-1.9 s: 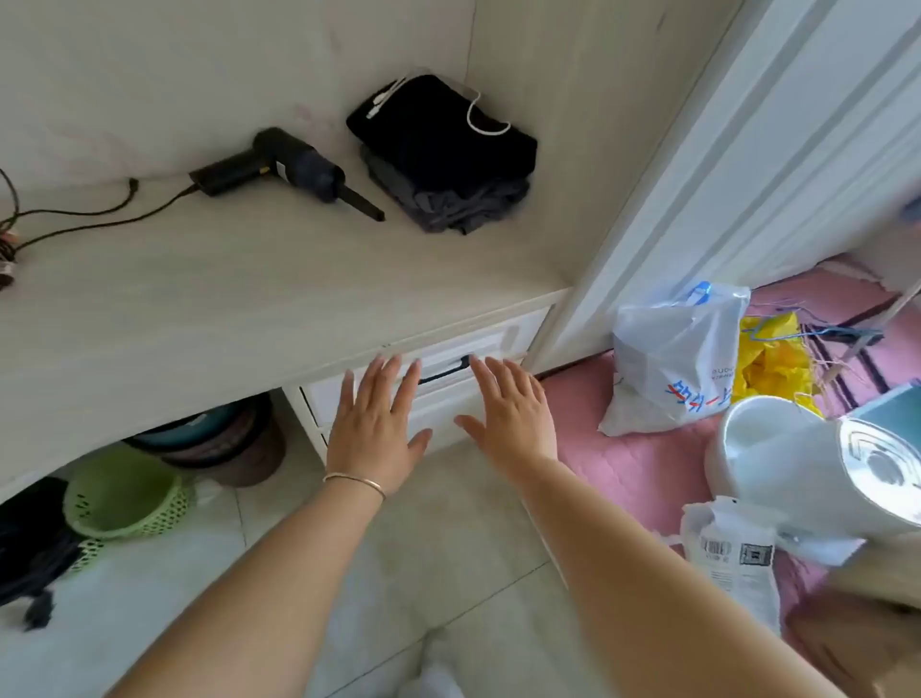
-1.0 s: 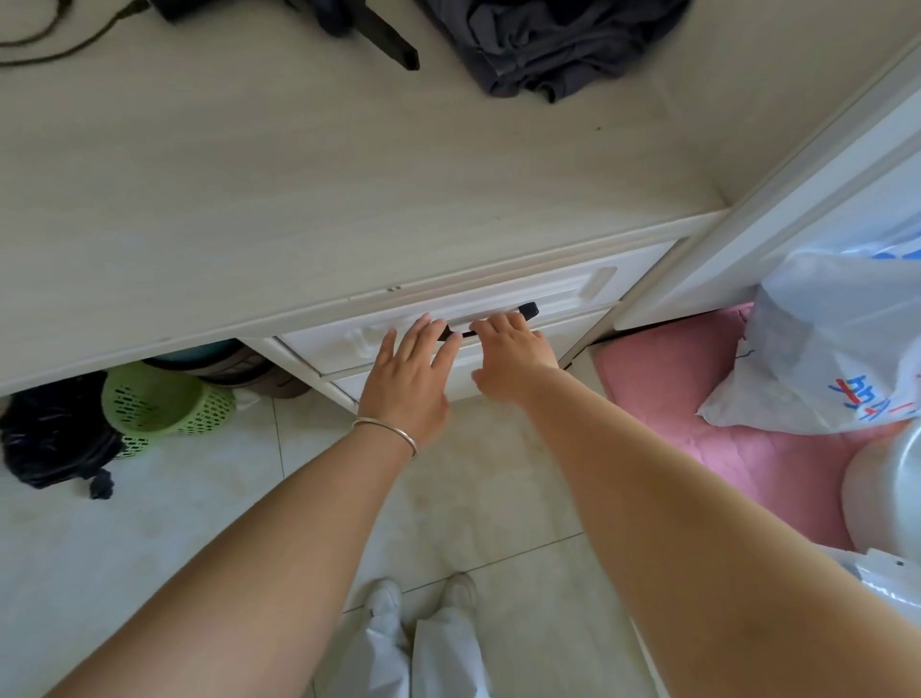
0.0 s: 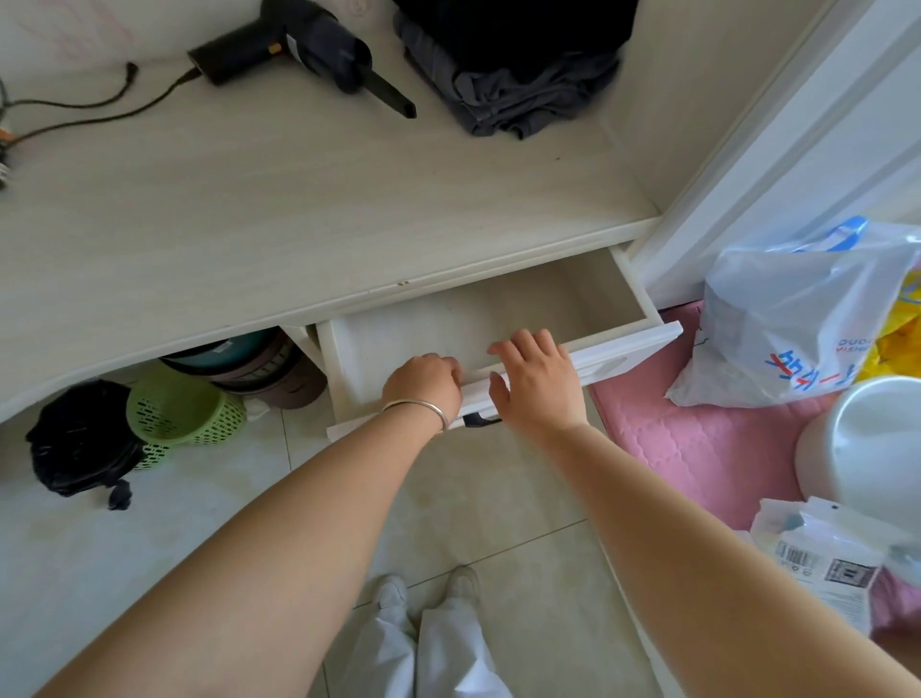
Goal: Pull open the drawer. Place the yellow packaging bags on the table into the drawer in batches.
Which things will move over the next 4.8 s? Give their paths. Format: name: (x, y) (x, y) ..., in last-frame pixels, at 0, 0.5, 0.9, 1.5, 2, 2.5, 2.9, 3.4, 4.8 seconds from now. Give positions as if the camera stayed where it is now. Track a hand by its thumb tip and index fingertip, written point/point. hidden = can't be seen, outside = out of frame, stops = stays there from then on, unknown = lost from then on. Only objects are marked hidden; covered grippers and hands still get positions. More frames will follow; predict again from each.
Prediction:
white wooden drawer: (489, 334) (502, 363) (512, 386) (515, 404) (507, 404) stops
left hand: (442, 373)/(460, 378) (468, 432)/(483, 448) (480, 473)/(495, 491) (495, 505)/(487, 525) (383, 462)/(399, 465) outside outside outside outside
right hand: (498, 376)/(498, 356) (500, 429)/(518, 444) (507, 465)/(527, 478) (514, 495)/(530, 510) (409, 441)/(412, 451) outside outside outside outside

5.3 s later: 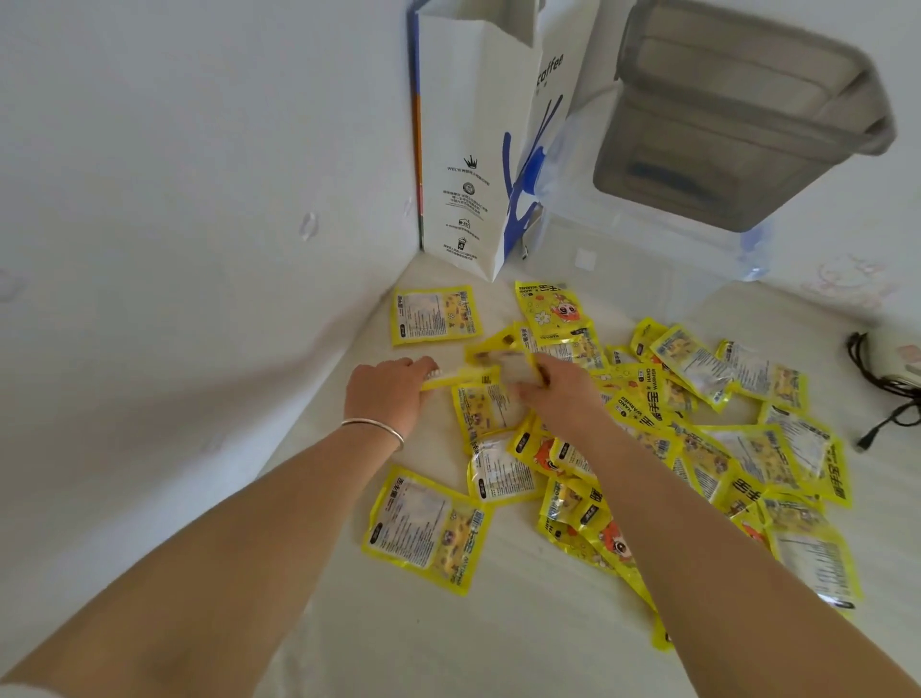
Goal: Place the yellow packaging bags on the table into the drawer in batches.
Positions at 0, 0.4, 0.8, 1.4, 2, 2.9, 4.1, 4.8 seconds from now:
bunch of yellow packets: (453, 379) (443, 311) (449, 328) (497, 368) (889, 647) outside outside outside
bunch of yellow packets: (507, 347) (539, 358) (526, 365) (583, 415) outside outside outside outside
left hand: (431, 373)/(432, 358) (435, 321)/(419, 312) (447, 328)/(421, 324) (511, 388)/(495, 372) outside/(837, 587) outside outside outside
right hand: (513, 380)/(516, 373) (535, 351)/(546, 350) (523, 357)/(534, 353) (577, 414)/(582, 407) outside outside outside outside

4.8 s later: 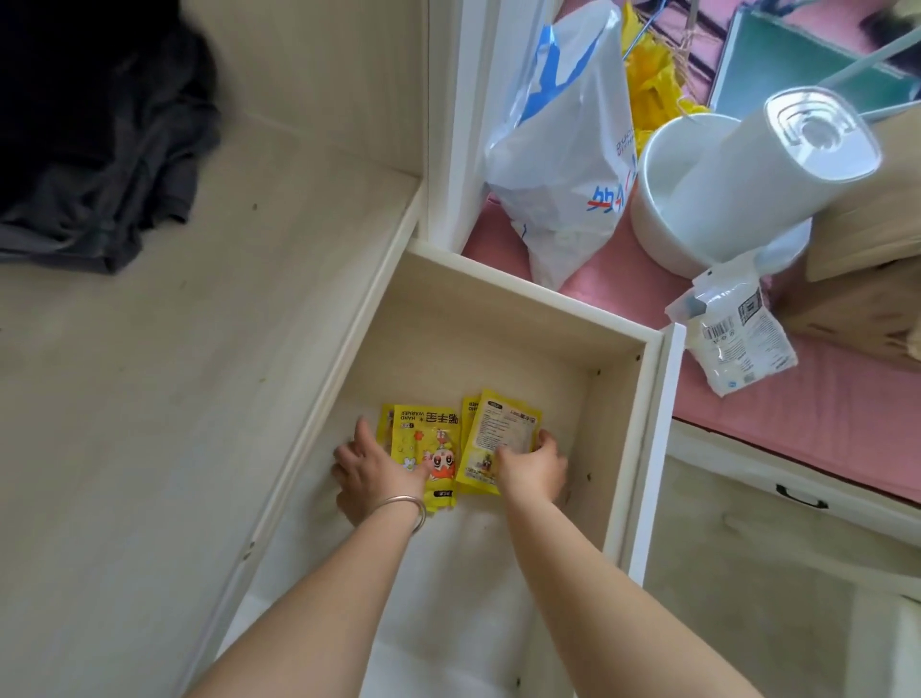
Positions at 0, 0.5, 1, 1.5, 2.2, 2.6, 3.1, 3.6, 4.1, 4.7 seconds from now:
left hand: (433, 462)/(364, 421) (349, 449)/(361, 409) outside unknown
right hand: (505, 448)/(539, 433) (401, 398)/(395, 413) outside unknown

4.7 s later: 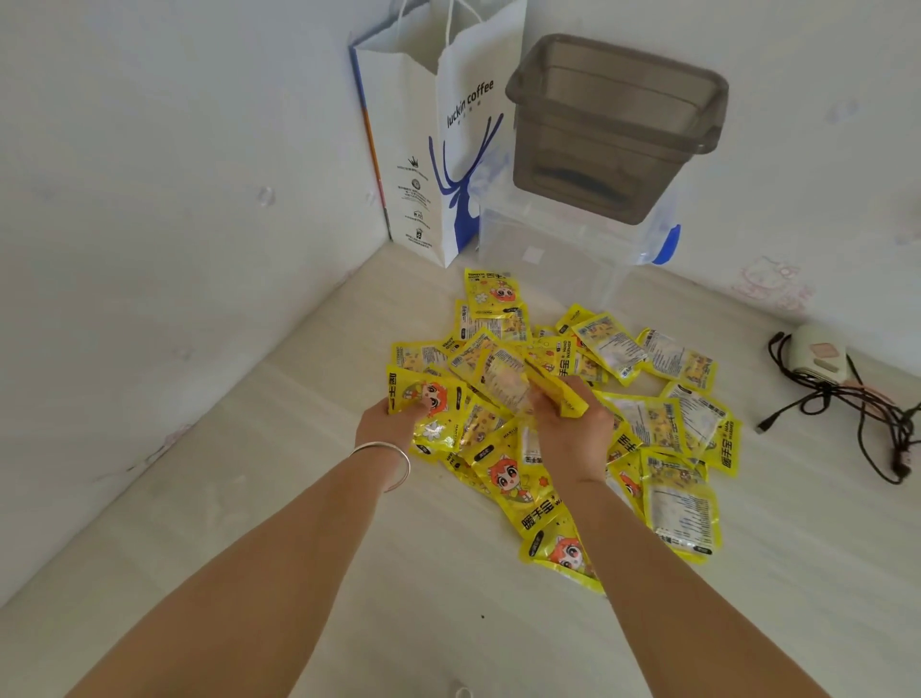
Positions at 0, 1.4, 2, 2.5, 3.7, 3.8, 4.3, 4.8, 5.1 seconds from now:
bunch of yellow packets: (426, 410) (617, 493) outside outside outside outside outside hidden hidden
bunch of yellow packets: (555, 386) (680, 611) outside outside outside outside outside hidden hidden
left hand: (426, 398)/(424, 400) (646, 514)/(581, 480) outside outside outside outside outside outside outside
right hand: (531, 389)/(537, 381) (652, 568)/(661, 558) outside outside outside outside outside outside outside

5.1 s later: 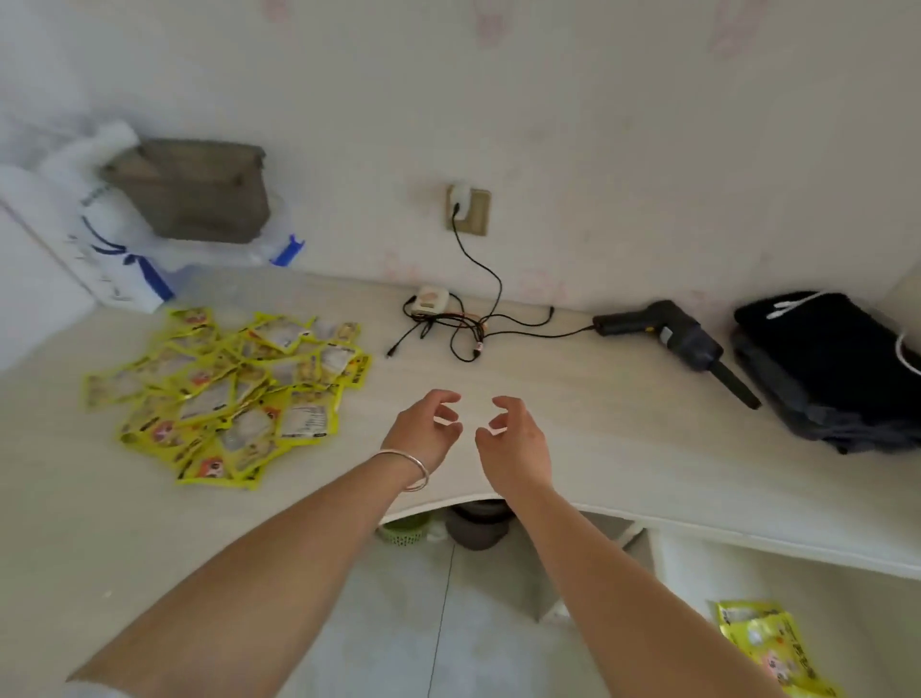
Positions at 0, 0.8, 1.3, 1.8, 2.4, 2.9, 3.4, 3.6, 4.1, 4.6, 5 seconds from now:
bunch of yellow packets: (202, 374) (202, 374) (208, 366) (207, 371) (170, 370) (192, 354) (264, 371) (293, 390) (464, 451) (726, 603) (790, 643)
bunch of yellow packets: hidden (215, 385) (241, 376) (233, 381) (224, 366) (240, 328) (272, 365) (303, 394) (507, 501) outside outside
left hand: (459, 423)/(460, 399) (166, 418)/(159, 401) (240, 386)/(205, 365) (217, 398)/(203, 368) (186, 378)/(174, 394) (169, 331)/(175, 365) (247, 341)/(251, 370) (283, 360)/(287, 384) (481, 436)/(481, 455) (729, 600)/(725, 598) (791, 646)/(785, 636)
right hand: (484, 425)/(494, 395) (234, 397)/(239, 379) (253, 379)/(283, 376) (225, 392)/(250, 397) (214, 389)/(255, 392) (244, 351)/(273, 351) (280, 365)/(278, 370) (312, 393)/(305, 392) (514, 504)/(523, 496) (772, 676)/(796, 695) outside

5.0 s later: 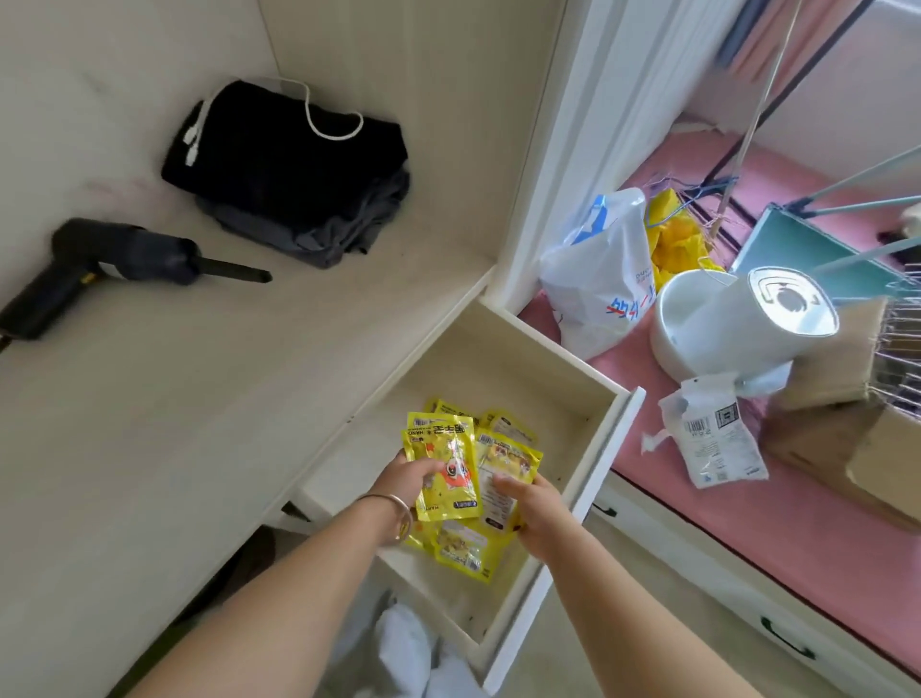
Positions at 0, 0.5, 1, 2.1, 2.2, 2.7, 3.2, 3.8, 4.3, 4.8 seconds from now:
bunch of yellow packets: (443, 465) (455, 417) (472, 406) (444, 445) (444, 445) hidden hidden hidden hidden hidden
bunch of yellow packets: (502, 479) (514, 438) (520, 435) (494, 463) (494, 463) hidden hidden hidden hidden hidden
left hand: (447, 464)/(441, 455) (461, 417)/(443, 413) (468, 417)/(445, 399) (201, 460)/(172, 436) (80, 527)/(46, 500) outside outside outside outside unknown
right hand: (489, 483)/(494, 474) (512, 443)/(521, 445) (519, 438)/(535, 449) (249, 469)/(243, 438) (144, 522)/(133, 475) outside outside outside outside outside

